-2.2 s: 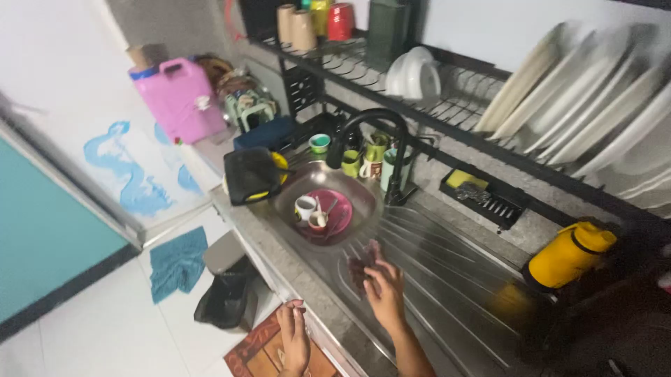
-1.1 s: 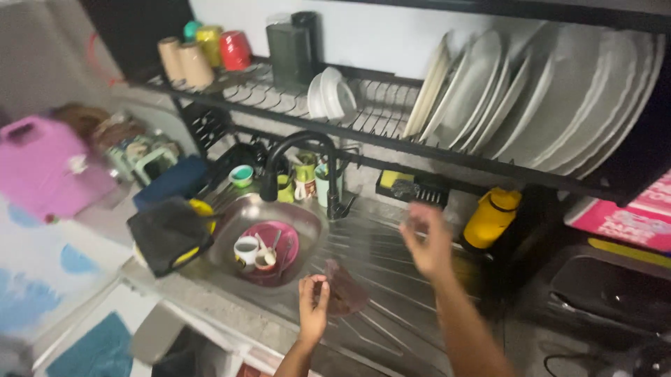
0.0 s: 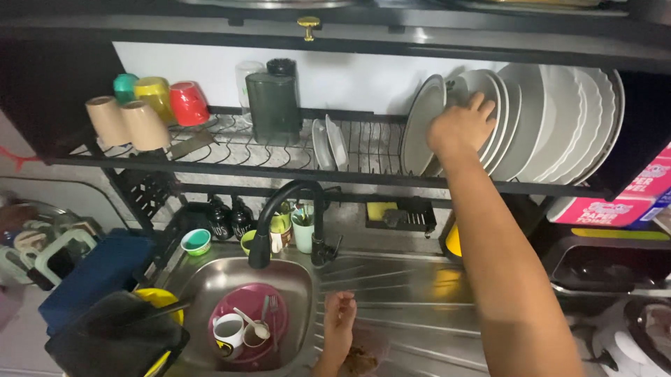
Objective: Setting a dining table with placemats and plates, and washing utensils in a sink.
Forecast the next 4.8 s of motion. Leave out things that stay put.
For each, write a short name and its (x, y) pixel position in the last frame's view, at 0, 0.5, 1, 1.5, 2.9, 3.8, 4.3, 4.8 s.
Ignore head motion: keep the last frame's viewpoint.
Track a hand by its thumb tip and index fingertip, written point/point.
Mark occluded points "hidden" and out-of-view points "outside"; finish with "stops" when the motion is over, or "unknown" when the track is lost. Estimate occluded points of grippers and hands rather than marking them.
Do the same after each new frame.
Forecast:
white scalloped plate: (556, 126) (556, 126) (556, 126) (556, 126) (572, 114) (603, 118) (655, 213) (468, 334)
left hand: (352, 302)/(351, 298) (349, 300)/(349, 295) (341, 298)/(342, 294) (346, 296)/(350, 296) (374, 311)/(375, 308) (407, 300)/(408, 296) (436, 306)/(436, 295) outside/(390, 361)
right hand: (442, 125)/(455, 120) (440, 122)/(451, 122) (444, 114)/(460, 118) (438, 119)/(458, 119) (572, 119)/(589, 105) (602, 164)/(619, 154) outside unknown

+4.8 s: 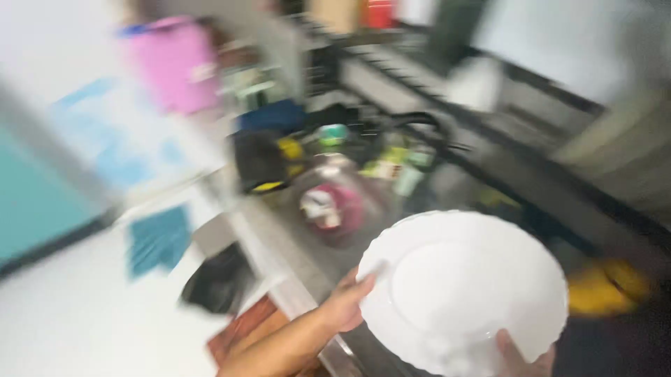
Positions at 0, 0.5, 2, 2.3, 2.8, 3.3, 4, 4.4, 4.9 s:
white scalloped plate: (462, 293) (233, 346) outside outside outside outside outside outside outside
left hand: (367, 278)/(385, 256) outside outside outside outside outside outside unknown

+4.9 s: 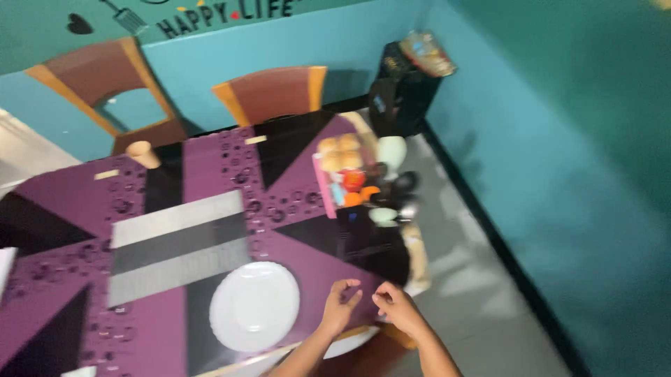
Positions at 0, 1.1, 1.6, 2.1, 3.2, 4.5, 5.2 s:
clear plastic water bottle: (421, 48) (421, 48) (421, 48) (421, 48) (413, 41) (402, 49) (398, 55)
left hand: (360, 292)/(357, 283) (511, 144)/(509, 143) (464, 89)/(462, 91) (419, 47)/(419, 50) (423, 37)/(410, 43) (405, 42)/(403, 47) (403, 47)/(398, 56)
right hand: (374, 299)/(377, 298) (527, 161)/(527, 163) (475, 88)/(474, 91) (427, 55)/(428, 58) (418, 36)/(424, 31) (416, 50)/(420, 49) (416, 44)/(420, 46)

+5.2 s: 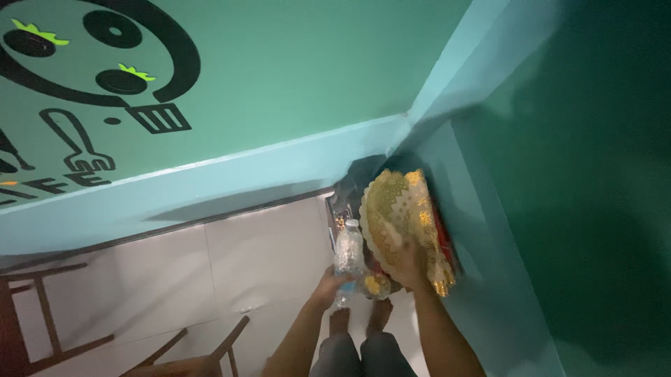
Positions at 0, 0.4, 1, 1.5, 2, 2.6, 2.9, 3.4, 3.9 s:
clear plastic water bottle: (348, 260) (361, 260) (378, 259) (409, 248) (389, 223) (389, 229) (412, 219) (419, 222) (419, 222)
round gold lace placemat: (392, 222) (401, 232) (417, 233) (462, 208) (424, 240) (310, 257) (320, 269) (346, 268) (349, 272)
round gold lace placemat: hidden hidden hidden (370, 218) (370, 218) (370, 218) (370, 218) (374, 205) (377, 204)
left hand: (352, 275)/(348, 264) (364, 279)/(359, 258) (383, 280)/(382, 259) (400, 260)/(391, 239) (384, 250)/(382, 243) (312, 245)/(315, 245) (360, 251)/(362, 241) (366, 235)/(352, 232) (367, 235)/(360, 234)
right hand: (385, 245)/(394, 242) (408, 250)/(419, 236) (438, 244)/(439, 235) (503, 257)/(490, 237) (418, 280)/(418, 272) (382, 260)/(400, 241) (395, 247)/(416, 231) (376, 242)/(388, 231) (381, 236)/(387, 232)

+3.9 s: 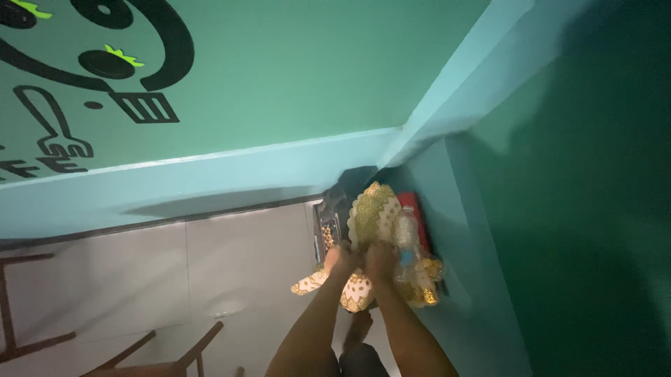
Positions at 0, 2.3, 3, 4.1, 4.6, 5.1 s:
round gold lace placemat: (335, 285) (326, 318) (332, 319) outside hidden hidden
round gold lace placemat: (374, 220) hidden outside hidden hidden hidden
left hand: (358, 249)/(351, 247) (362, 278)/(344, 261) (335, 301)/(328, 288) outside unknown

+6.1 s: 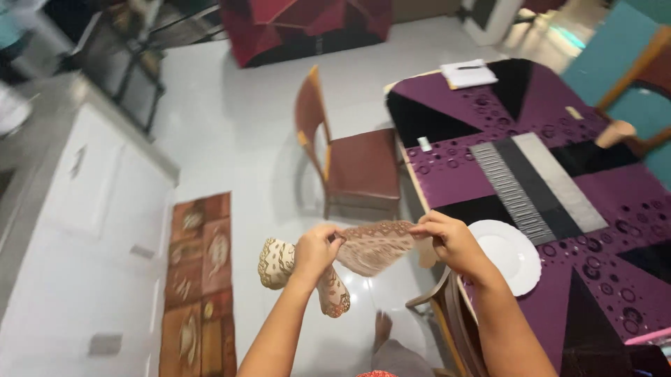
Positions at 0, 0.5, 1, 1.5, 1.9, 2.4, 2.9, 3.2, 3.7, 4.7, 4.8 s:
round gold lace placemat: (299, 274) (378, 148) (384, 86) (384, 131) (388, 141) (391, 142) (391, 144) (398, 139) (390, 110) (267, 30) (269, 26)
round gold lace placemat: (375, 246) (437, 172) (439, 100) (429, 126) stops
left hand: (345, 237)/(342, 231) (403, 124)/(402, 124) (411, 98)/(418, 97) (404, 133)/(411, 123) (403, 141)/(412, 133) (405, 141)/(413, 129) (406, 142)/(413, 130) (407, 134)/(410, 125) (379, 90)/(377, 87) (257, 44)/(252, 27) (260, 38)/(258, 21)
right hand: (438, 240)/(413, 229) (475, 127)/(474, 122) (481, 94)/(479, 90) (433, 128)/(439, 118) (437, 136)/(444, 128) (440, 139)/(445, 129) (441, 140)/(445, 130) (434, 138)/(446, 128) (399, 115)/(396, 118) (256, 37)/(259, 37) (263, 29)/(265, 30)

